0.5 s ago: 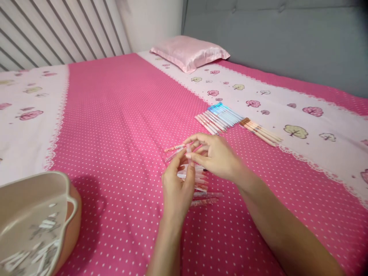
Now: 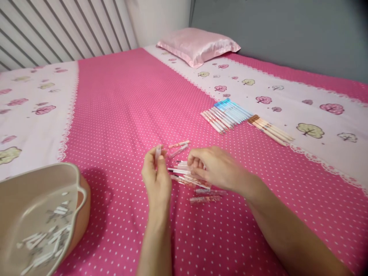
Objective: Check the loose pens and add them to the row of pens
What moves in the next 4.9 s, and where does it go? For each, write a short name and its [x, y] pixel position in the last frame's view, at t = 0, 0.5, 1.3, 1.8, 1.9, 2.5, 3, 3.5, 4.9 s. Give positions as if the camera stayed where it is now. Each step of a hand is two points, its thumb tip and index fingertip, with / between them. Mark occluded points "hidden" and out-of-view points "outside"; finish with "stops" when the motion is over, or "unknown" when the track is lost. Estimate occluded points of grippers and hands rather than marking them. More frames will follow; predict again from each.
translucent pink pen grip section: [158, 153] [161, 154] [162, 154] [172, 154] [174, 154] [185, 154] [189, 155] [197, 156] [157, 160]
white pen refill: hidden hidden [199, 149] [203, 143] [202, 144] [204, 146] [207, 145] [203, 150] [150, 152]
clear patterned pen barrel: [179, 151] [179, 151] [179, 151] [179, 151] [179, 151] [179, 151] [179, 151] [179, 151] [173, 157]
left hand: [164, 154]/[164, 147] [165, 156]/[166, 149] [165, 157]/[167, 150] [175, 158]/[178, 149] [176, 158]/[179, 148] [183, 160]/[189, 149] [187, 161]/[194, 149] [196, 162]/[201, 150] [160, 160]/[159, 155]
right hand: [195, 170]/[190, 168] [201, 182]/[197, 183] [214, 150]/[210, 158] [220, 140]/[211, 141] [219, 140]/[210, 142] [220, 141]/[209, 141] [222, 139]/[206, 139] [213, 142]/[196, 131] [186, 156]/[174, 150]

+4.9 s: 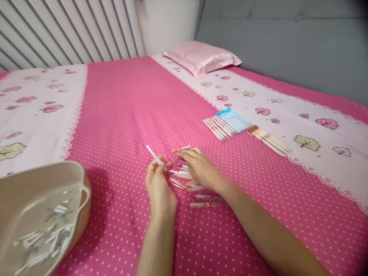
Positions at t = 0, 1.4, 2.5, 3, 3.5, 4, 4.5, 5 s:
translucent pink pen grip section: [160, 163] [188, 164] [190, 166] [190, 166] [190, 166] [191, 166] [198, 161] [200, 160]
white pen refill: [154, 155] [192, 153] [198, 156] [197, 157] hidden hidden hidden hidden
clear patterned pen barrel: [175, 161] [219, 128] [219, 133] [214, 137] [209, 141] [208, 142] [205, 137] [206, 136]
left hand: [163, 164]/[163, 158] [197, 162]/[194, 158] [203, 166]/[199, 159] [200, 165]/[199, 159] [202, 165]/[199, 159] [201, 165]/[199, 160] [204, 164]/[206, 162] [207, 164]/[207, 162]
right hand: [189, 161]/[176, 154] [225, 126]/[219, 123] [222, 125]/[219, 134] [214, 132]/[212, 138] [210, 134]/[209, 139] [207, 137]/[205, 139] [203, 150]/[199, 150] [200, 151]/[202, 151]

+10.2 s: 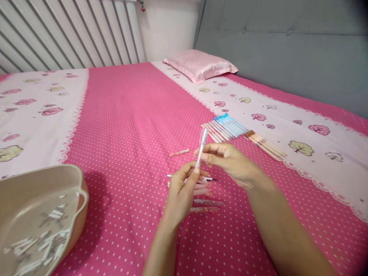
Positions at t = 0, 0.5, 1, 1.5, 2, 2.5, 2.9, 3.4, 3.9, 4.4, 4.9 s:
translucent pink pen grip section: [197, 166] [197, 166] [196, 166] [197, 168] [198, 166] [200, 166] [187, 161] [181, 165] [181, 165] [205, 142] [214, 141]
clear patterned pen barrel: [203, 142] [204, 142] [202, 143] [201, 145] [203, 143] [202, 144] [179, 141] [157, 152] [155, 153] [188, 128] [204, 130]
left hand: [203, 167]/[207, 169] [203, 167]/[205, 169] [202, 167]/[206, 169] [206, 171]/[202, 172] [205, 169]/[205, 167] [206, 170]/[206, 170] [197, 164]/[191, 162] [189, 162]/[178, 165] [190, 162]/[180, 163] [194, 164]/[187, 161] [195, 165]/[189, 163]
right hand: [200, 157]/[197, 156] [199, 157]/[198, 158] [200, 157]/[193, 157] [196, 160]/[199, 161] [198, 157]/[198, 160] [198, 160]/[200, 162] [193, 167]/[190, 158] [191, 174]/[190, 172] [191, 171]/[195, 177] [207, 145]/[207, 150] [217, 144]/[217, 148]

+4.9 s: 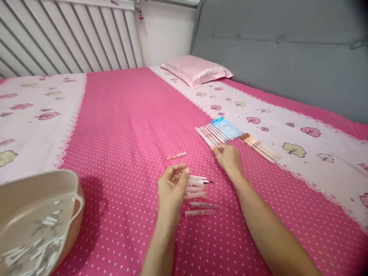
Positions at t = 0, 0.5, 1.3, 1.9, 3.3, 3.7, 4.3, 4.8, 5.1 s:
bunch of loose pen parts: [196, 189] [196, 189] [196, 189] [196, 189] [196, 189] [196, 189] [186, 192] [182, 169] [184, 170]
left hand: [191, 168]/[186, 166] [192, 169]/[188, 167] [191, 169]/[187, 168] [191, 169]/[187, 168] [177, 174]/[175, 170] [172, 177]/[172, 172] [169, 179]/[172, 173] [173, 180]/[169, 172] [181, 180]/[178, 170]
right hand: [214, 147]/[214, 151] [214, 148]/[214, 152] [213, 148]/[215, 153] [214, 148]/[217, 153] [202, 152]/[201, 153] [196, 179]/[194, 173] [195, 203]/[174, 177] [187, 177]/[180, 159] [184, 177]/[181, 157]

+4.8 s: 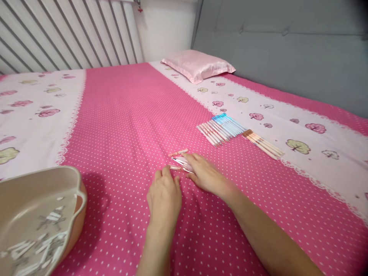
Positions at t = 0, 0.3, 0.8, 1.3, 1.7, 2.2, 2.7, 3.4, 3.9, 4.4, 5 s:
translucent pink pen grip section: hidden hidden hidden hidden hidden [182, 171] [167, 161] [169, 161] [170, 159] [176, 165] [180, 164]
white pen refill: hidden hidden hidden hidden hidden hidden hidden [190, 162] [198, 150] [212, 142] [207, 146]
left hand: [175, 176]/[170, 169] [183, 176]/[179, 167] [180, 174]/[182, 165] [177, 173]/[179, 166] [183, 174]/[182, 173] [186, 171]/[183, 173] [171, 163]/[169, 162] [172, 162]/[172, 161] [175, 161]/[173, 159] [180, 165]/[178, 161] [183, 166]/[181, 163]
right hand: [189, 174]/[181, 156] [186, 174]/[182, 154] [203, 167]/[196, 156] [201, 169]/[196, 168] [196, 171]/[190, 173] [193, 171]/[185, 173] [199, 171]/[194, 170] [199, 171]/[199, 174] [210, 146]/[209, 144] [229, 128]/[227, 130] [224, 130]/[223, 133]

